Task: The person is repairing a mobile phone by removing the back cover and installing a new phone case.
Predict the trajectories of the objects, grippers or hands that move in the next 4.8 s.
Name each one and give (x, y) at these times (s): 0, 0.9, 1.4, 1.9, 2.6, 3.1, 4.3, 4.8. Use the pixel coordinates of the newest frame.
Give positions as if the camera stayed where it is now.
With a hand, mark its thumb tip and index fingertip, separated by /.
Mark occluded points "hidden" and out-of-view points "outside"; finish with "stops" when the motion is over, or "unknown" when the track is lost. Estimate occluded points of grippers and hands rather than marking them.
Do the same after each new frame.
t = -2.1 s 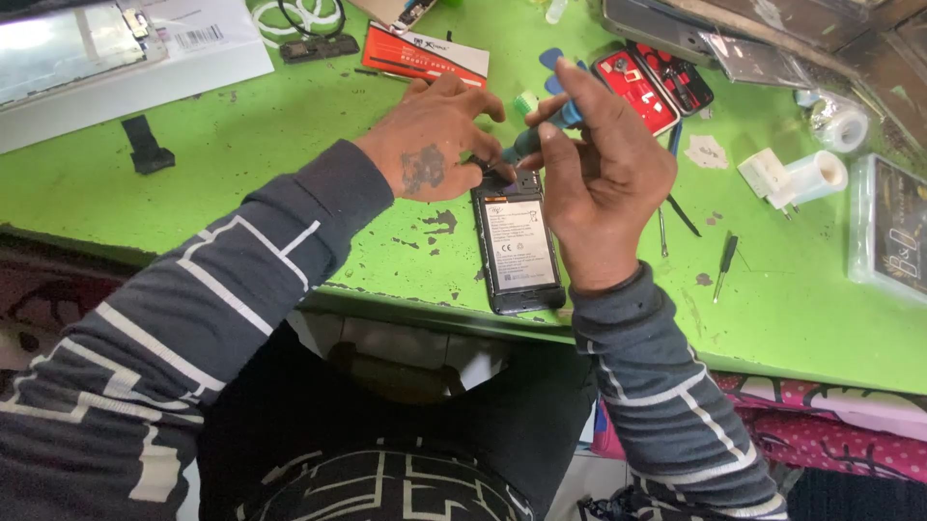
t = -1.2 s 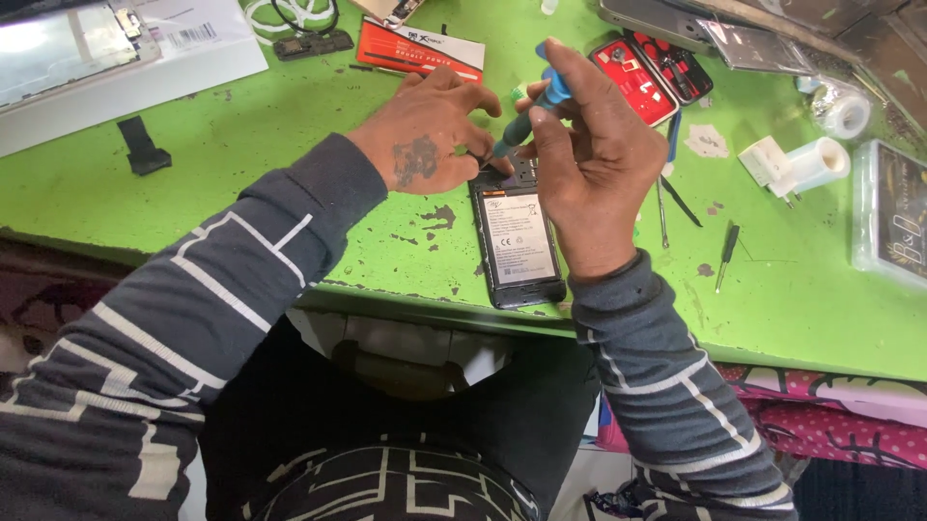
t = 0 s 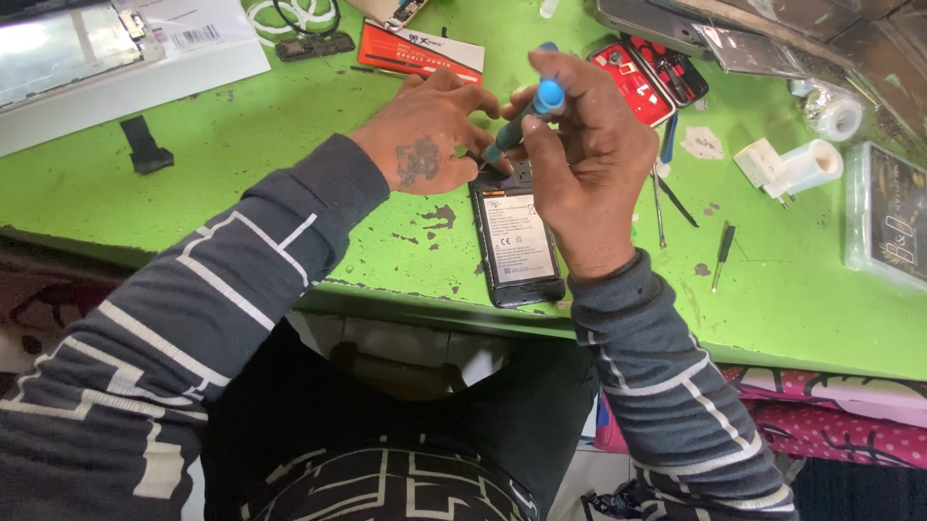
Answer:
blue-handled screwdriver: (519, 127) (512, 130) (533, 122) (624, 177) (639, 186) (769, 154) (725, 142) (745, 149)
left hand: (477, 166)/(503, 173) (476, 166)/(480, 166) (471, 168)/(492, 175) (477, 162)/(501, 173) (525, 149)/(529, 150) (616, 111)/(614, 114) (629, 108)/(616, 111) (647, 94)/(654, 97)
right hand: (539, 114)/(535, 65) (516, 117)/(522, 105) (528, 98)/(532, 109) (663, 168)/(669, 131) (674, 183)/(686, 162) (788, 164)/(810, 162) (735, 147)/(756, 143) (774, 160)/(788, 154)

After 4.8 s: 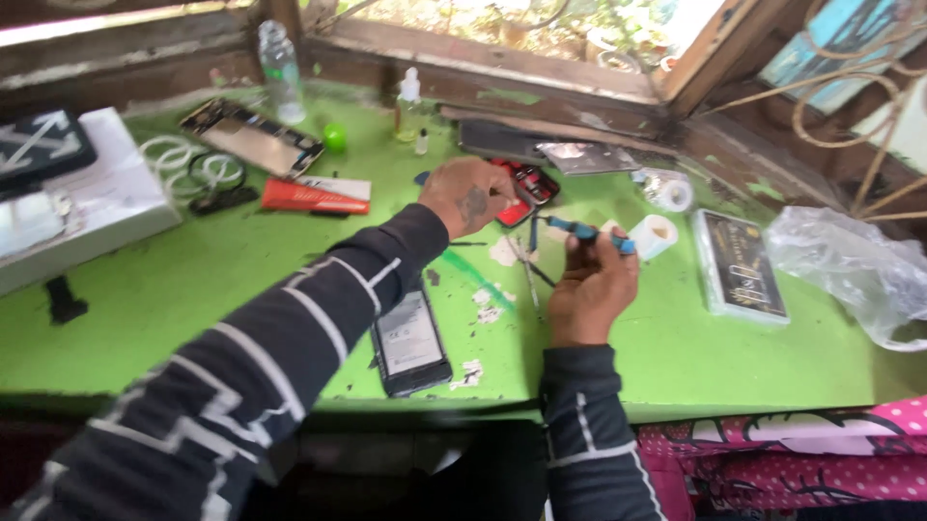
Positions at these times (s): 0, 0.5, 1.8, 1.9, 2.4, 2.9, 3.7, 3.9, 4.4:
blue-handled screwdriver: (584, 232) (494, 247) (442, 256) (427, 251) (385, 255) (375, 260) (385, 259) (387, 260) (376, 262)
left hand: (504, 199)/(512, 200) (410, 253)/(418, 249) (368, 270)/(377, 271) (369, 271)/(377, 271) (370, 275)/(379, 275) (363, 273)/(380, 283) (378, 265)/(383, 288) (378, 276)/(379, 287) (381, 289)/(380, 288)
right hand: (606, 237)/(616, 231) (531, 250)/(538, 236) (471, 249)/(509, 209) (459, 247)/(487, 199) (410, 251)/(407, 204) (398, 257)/(393, 212) (408, 256)/(405, 208) (410, 256)/(407, 209) (402, 255)/(396, 210)

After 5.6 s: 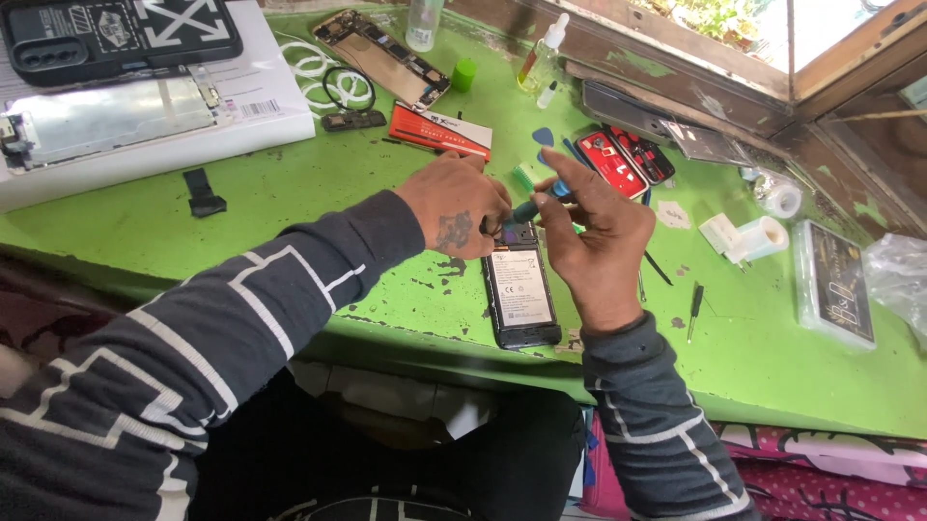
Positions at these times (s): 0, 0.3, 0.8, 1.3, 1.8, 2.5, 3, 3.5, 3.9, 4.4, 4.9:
black phone with exposed battery: (519, 285) (519, 285) (519, 285) (519, 285) (519, 285) (519, 285) (518, 279) (517, 280) (517, 278) (514, 280) (530, 267)
blue-handled screwdriver: (533, 205) (532, 205) (535, 203) (660, 219) (662, 249) stops
left hand: (493, 248)/(485, 240) (493, 247)/(486, 240) (498, 237)/(487, 232) (496, 253)/(486, 238) (499, 255)/(477, 238) (498, 244)/(482, 240) (487, 251)/(483, 248) (492, 264)/(487, 248) (493, 270)/(488, 241) (492, 262)/(491, 235) (530, 178)/(518, 179)
right hand: (545, 198)/(549, 152) (542, 202)/(547, 153) (549, 196)/(555, 156) (683, 192)/(691, 172) (669, 220)/(674, 199) (662, 210)/(686, 196) (534, 224)/(533, 201) (527, 211)/(529, 208) (527, 214)/(532, 195) (523, 215)/(525, 196) (551, 199)/(559, 162)

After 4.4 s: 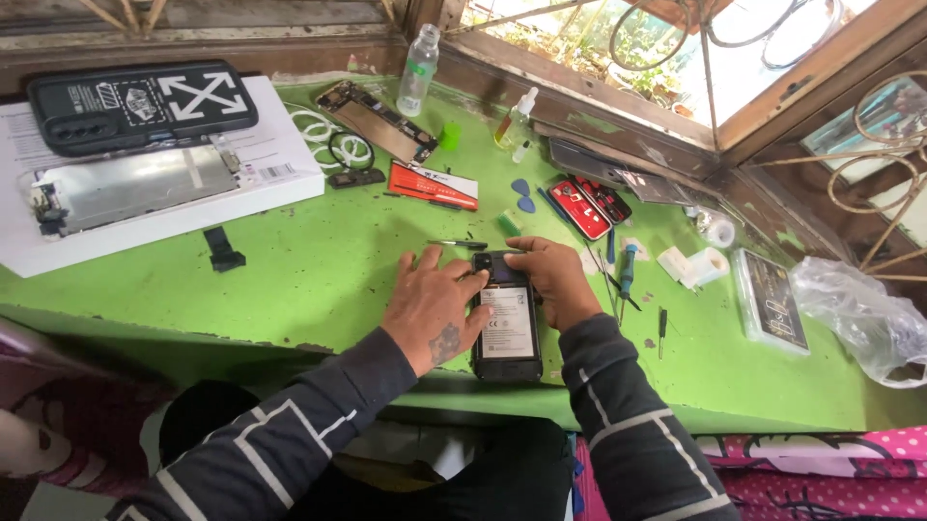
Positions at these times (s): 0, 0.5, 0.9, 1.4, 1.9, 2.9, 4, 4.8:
black phone with exposed battery: (505, 317) (518, 305) (521, 267) (519, 249) (537, 244) (543, 241) stops
left hand: (486, 302)/(482, 277) (516, 228)/(503, 227) (522, 210)/(512, 219) (518, 199)/(508, 208) (543, 216)/(537, 222) (539, 240)/(541, 215) (510, 289)/(508, 287) (518, 281)/(516, 225)
right hand: (507, 258)/(507, 241) (532, 244)/(537, 211) (539, 212)/(546, 179) (530, 218)/(529, 204) (555, 218)/(552, 205) (566, 212)/(564, 200) (562, 216)/(562, 208) (568, 213)/(565, 201)

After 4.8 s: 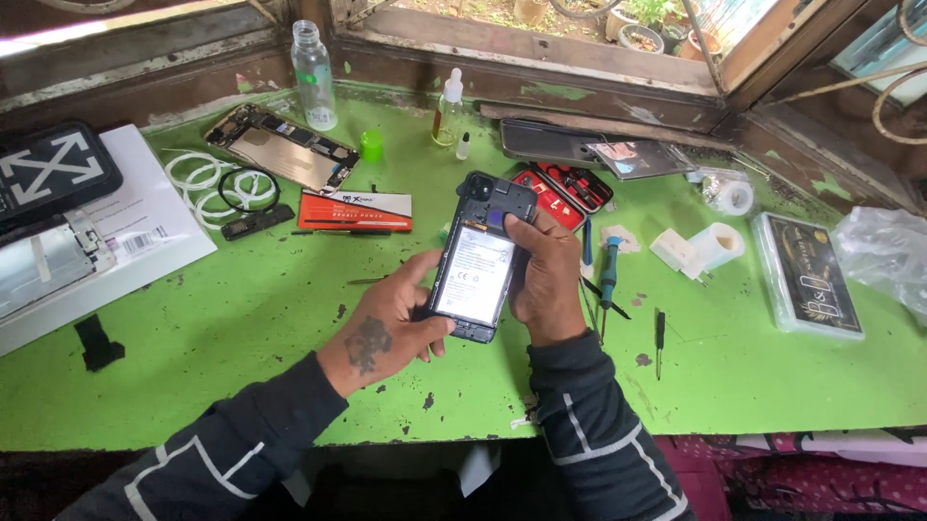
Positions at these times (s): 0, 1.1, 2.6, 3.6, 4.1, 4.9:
black phone with exposed battery: (479, 259) (429, 293) (443, 290) (415, 321) (416, 327) (412, 329)
left hand: (451, 320)/(447, 246) (402, 360)/(384, 283) (420, 358)/(407, 268) (426, 390)/(418, 324) stops
right hand: (507, 222)/(505, 206) (448, 248)/(451, 229) (466, 250)/(466, 227) (410, 277)/(418, 275) (402, 286)/(429, 278) (403, 283)/(429, 290)

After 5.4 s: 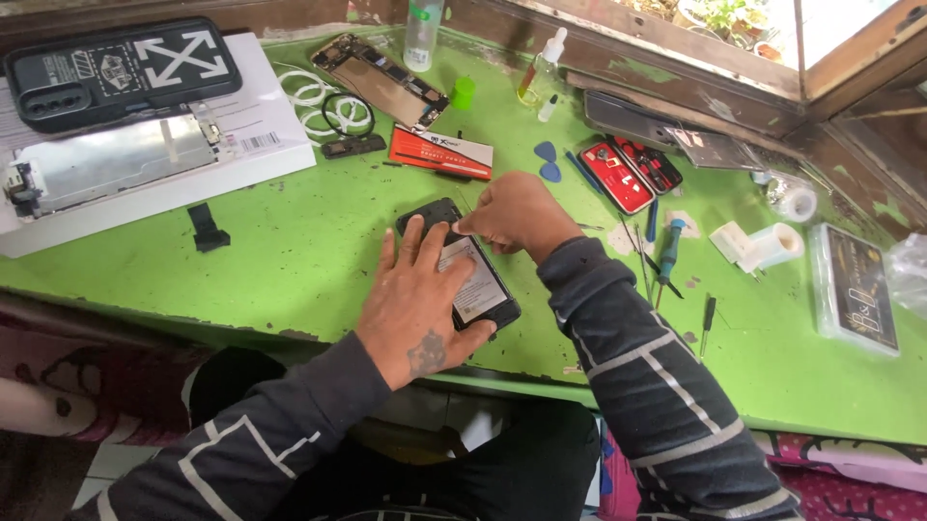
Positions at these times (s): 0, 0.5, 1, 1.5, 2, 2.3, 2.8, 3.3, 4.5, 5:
black phone with exposed battery: (462, 269) (466, 265) (474, 265) (474, 265) (485, 254) (488, 250) (492, 250) (491, 257) (489, 248) (491, 247)
small black screwdriver: (491, 222) (491, 222) (491, 222) (491, 222) (502, 224) stops
left hand: (489, 326)/(467, 268) (494, 322)/(472, 266) (503, 321)/(479, 265) (468, 285)/(476, 262) (443, 261)/(458, 251) (446, 256)/(452, 240) (455, 267)/(463, 216) (446, 266)/(451, 232) (443, 251)/(443, 242) (441, 249)/(451, 238)
right hand: (465, 225)/(481, 232) (518, 248)/(515, 252) (529, 328)/(513, 315) (491, 336)/(515, 308) (522, 318)/(533, 288) (530, 315)/(536, 284) (555, 298)/(555, 267) (557, 299)/(553, 270) (551, 272)/(551, 264) (552, 272)/(547, 266)

